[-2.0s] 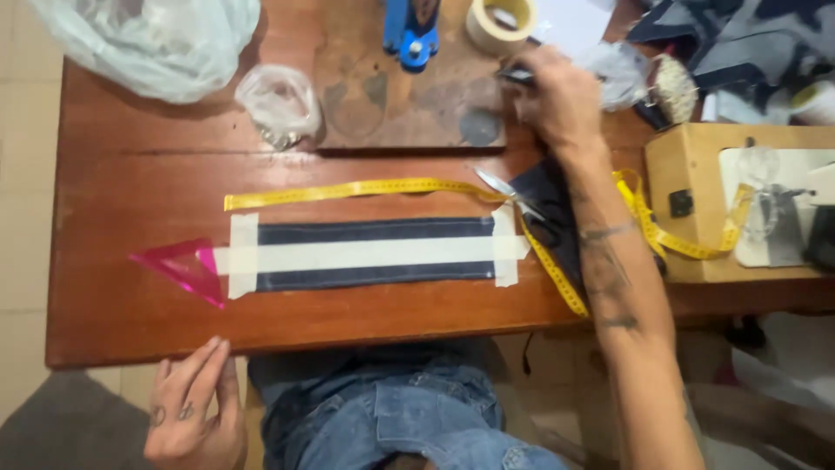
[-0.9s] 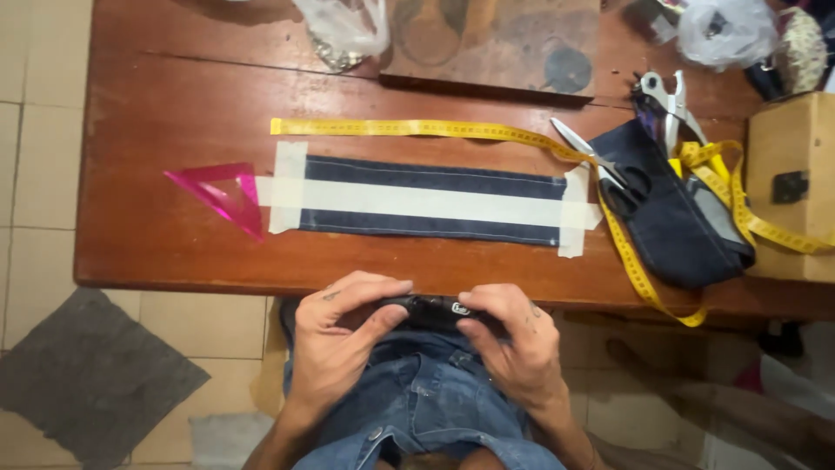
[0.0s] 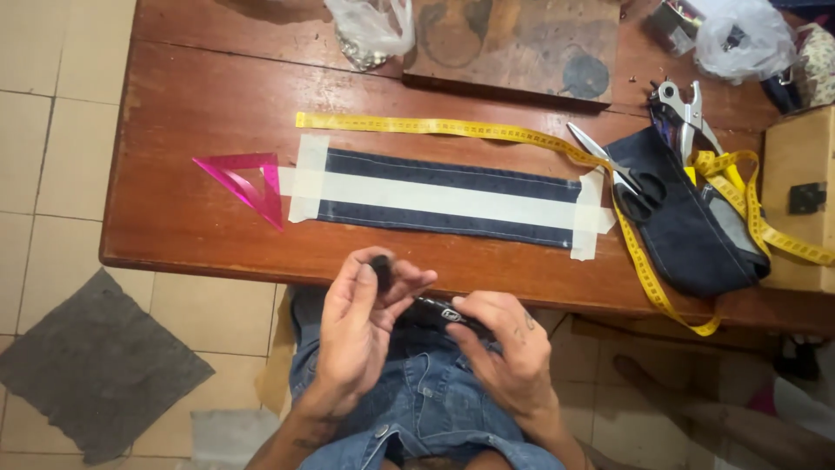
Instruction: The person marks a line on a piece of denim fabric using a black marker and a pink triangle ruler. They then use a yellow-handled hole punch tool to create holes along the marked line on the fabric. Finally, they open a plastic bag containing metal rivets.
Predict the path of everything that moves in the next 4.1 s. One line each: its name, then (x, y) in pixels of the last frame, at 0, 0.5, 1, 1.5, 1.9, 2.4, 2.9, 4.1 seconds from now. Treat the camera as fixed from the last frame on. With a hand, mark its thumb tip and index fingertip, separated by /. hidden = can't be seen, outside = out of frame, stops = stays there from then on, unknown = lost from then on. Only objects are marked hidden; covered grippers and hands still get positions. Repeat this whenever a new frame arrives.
black marker: (451, 315) (436, 308) (445, 303) (459, 288) (719, 156) (720, 121) stops
yellow measuring tape: (603, 163) (603, 163) (603, 163) (603, 163) (603, 163) (606, 151) outside outside
folded dark denim piece: (686, 225) (686, 225) (686, 225) (686, 225) (686, 225) (686, 225) (686, 225) (744, 255)
left hand: (368, 269)/(387, 260) (386, 271)/(400, 254) (406, 286)/(419, 270) (457, 291)/(464, 244) (310, 240)/(279, 207) (247, 249)/(224, 230) (349, 230)/(337, 205) (314, 246)/(303, 224)
right hand: (450, 326)/(460, 304) (445, 325)/(453, 305) (452, 318)/(459, 298) (483, 292)/(462, 282) (738, 169)/(753, 157) (570, 146)/(572, 139) outside (616, 204)/(657, 169)

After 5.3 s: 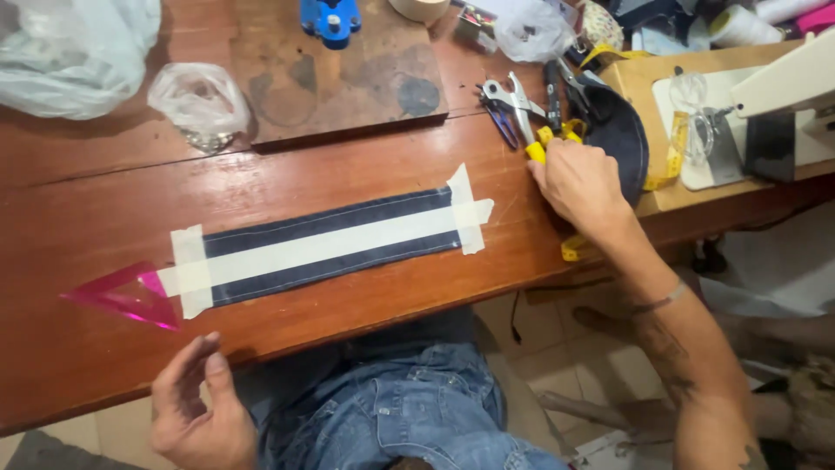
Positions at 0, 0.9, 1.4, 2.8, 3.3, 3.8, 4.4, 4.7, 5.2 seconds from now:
yellow-handled hole punch pliers: (524, 115) (539, 137) (413, 290) (479, 299) (480, 285) (478, 289) (474, 285) (480, 291) (480, 289)
left hand: (213, 352)/(195, 340) (318, 326)/(317, 299) (401, 337)/(391, 296) (408, 238)/(415, 240) (416, 235)/(422, 230) (407, 238)/(415, 239) (407, 238)/(416, 239) (407, 239)/(416, 238) (414, 235)/(416, 237)
right hand: (530, 165)/(558, 164) (568, 207)/(554, 237) (443, 332)/(433, 359) (476, 343)/(472, 323) (474, 322)/(463, 326) (472, 328)/(462, 350) (459, 318)/(459, 350) (456, 338)/(467, 354) (463, 338)/(474, 358)

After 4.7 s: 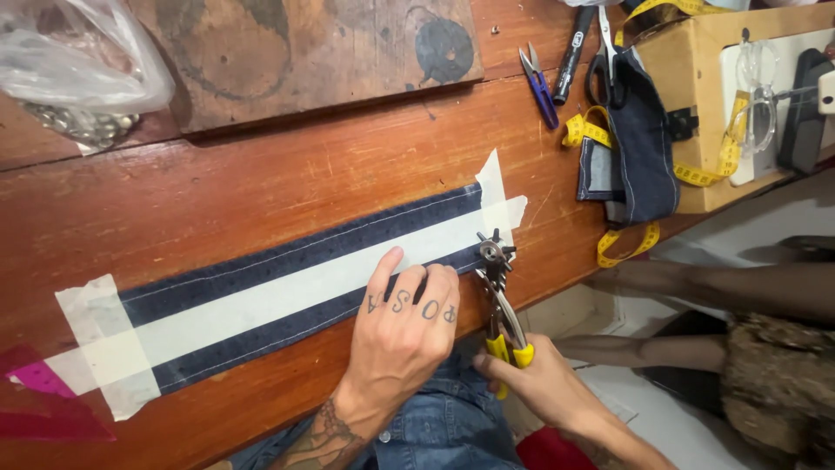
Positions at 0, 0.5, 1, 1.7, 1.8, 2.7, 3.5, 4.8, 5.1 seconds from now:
yellow-handled hole punch pliers: (500, 300) (501, 300) (501, 300) (485, 310) (484, 308) (481, 311) (480, 312) (462, 319) (462, 320)
left hand: (445, 280)/(449, 270) (454, 274)/(450, 269) (442, 271)/(446, 268) (416, 291)/(424, 280) (416, 290)/(423, 281) (414, 292)/(423, 280) (407, 294)/(417, 282) (380, 302)/(395, 289) (382, 302)/(395, 288)
right hand: (476, 359)/(490, 377) (485, 360)/(503, 384) (488, 361)/(504, 379) (473, 379)/(461, 386) (472, 375)/(459, 379) (467, 372)/(462, 394) (455, 366)/(480, 385) (446, 374)/(439, 395) (441, 377)/(446, 407)

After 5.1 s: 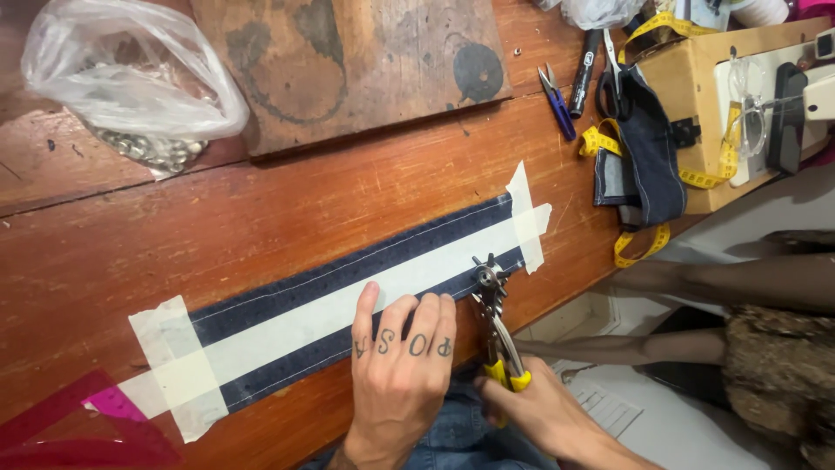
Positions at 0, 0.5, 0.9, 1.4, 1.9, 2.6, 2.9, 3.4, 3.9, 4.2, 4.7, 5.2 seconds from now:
yellow-handled hole punch pliers: (496, 326) (494, 326) (479, 335) (480, 334) (482, 334) (461, 342) (460, 343) (465, 340) (465, 342) (456, 344) (448, 352) (443, 355)
left hand: (439, 312)/(447, 298) (428, 318)/(438, 304) (410, 334)/(416, 316) (410, 332)/(418, 315) (373, 352)/(387, 335) (371, 348)/(379, 336) (371, 351)/(379, 338) (366, 350)/(371, 341) (315, 376)/(332, 368) (314, 390)/(333, 370) stops
right hand: (480, 383)/(489, 411) (472, 382)/(487, 411) (473, 402)/(461, 409) (467, 394)/(471, 419) (467, 395)/(477, 407) (453, 411)/(440, 417) (450, 405)/(441, 424) (435, 402)/(456, 424) (438, 408)/(447, 422) (441, 418)/(432, 423) (444, 425)/(423, 419) (436, 417)/(422, 428)

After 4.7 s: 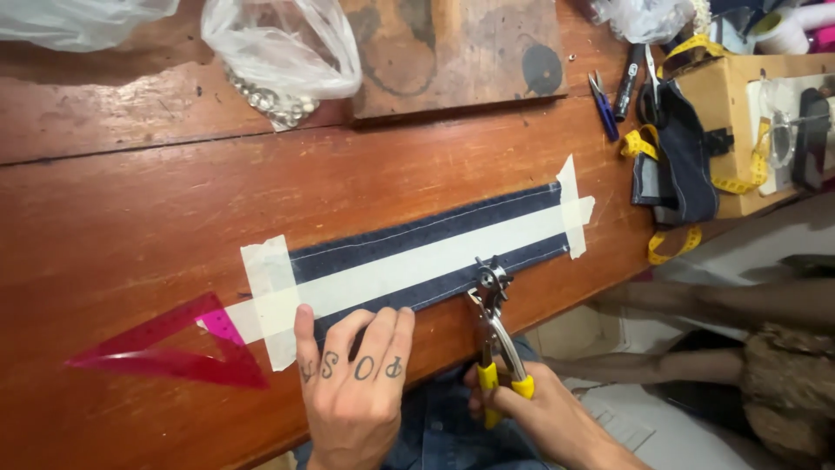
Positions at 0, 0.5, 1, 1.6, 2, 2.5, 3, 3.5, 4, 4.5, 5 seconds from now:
yellow-handled hole punch pliers: (493, 326) (489, 328) (487, 327) (480, 326) (468, 331) (465, 332) (464, 331) (464, 334) (465, 341) (451, 348) (445, 341)
right hand: (490, 393)/(466, 389) (482, 384)/(468, 396) (458, 388)/(480, 407) (464, 397)/(454, 398) (466, 407)/(450, 407) (462, 404)/(448, 409) (444, 397)/(466, 424) (454, 396)/(472, 435) (459, 426)/(432, 383) (455, 442)/(436, 439) (449, 420)/(417, 417)

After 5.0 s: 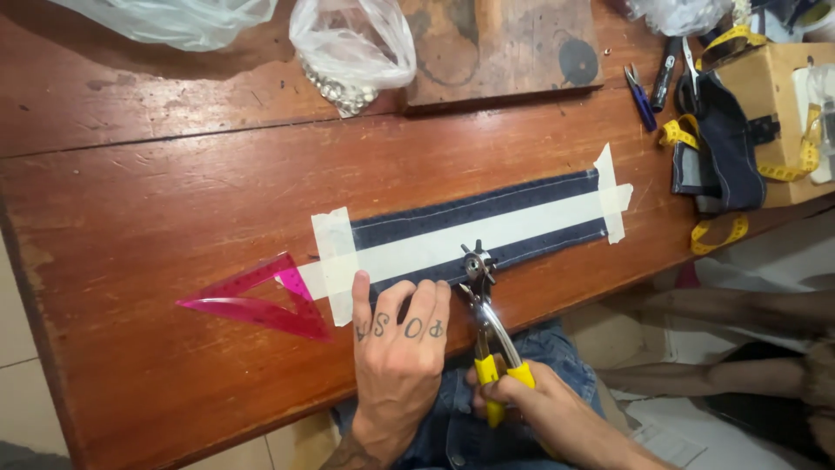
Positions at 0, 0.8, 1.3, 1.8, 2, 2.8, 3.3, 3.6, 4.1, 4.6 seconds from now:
yellow-handled hole punch pliers: (487, 317) (486, 318) (484, 317) (482, 316) (477, 320) (466, 322) (469, 319) (470, 318) (446, 329) (445, 329)
left hand: (435, 292)/(443, 285) (433, 296)/(443, 284) (432, 294)/(442, 283) (403, 301)/(406, 285) (400, 302)/(404, 288) (389, 316)/(402, 296) (390, 314)/(401, 296) (384, 313)/(390, 298) (379, 318)/(386, 302) (372, 317)/(379, 306)
right hand: (491, 387)/(460, 388) (487, 389)/(462, 389) (461, 387)/(475, 410) (463, 387)/(475, 412) (473, 406)/(458, 400) (464, 389)/(449, 404) (448, 389)/(465, 414) (446, 384)/(470, 418) (435, 405)/(434, 419) (444, 399)/(429, 409)

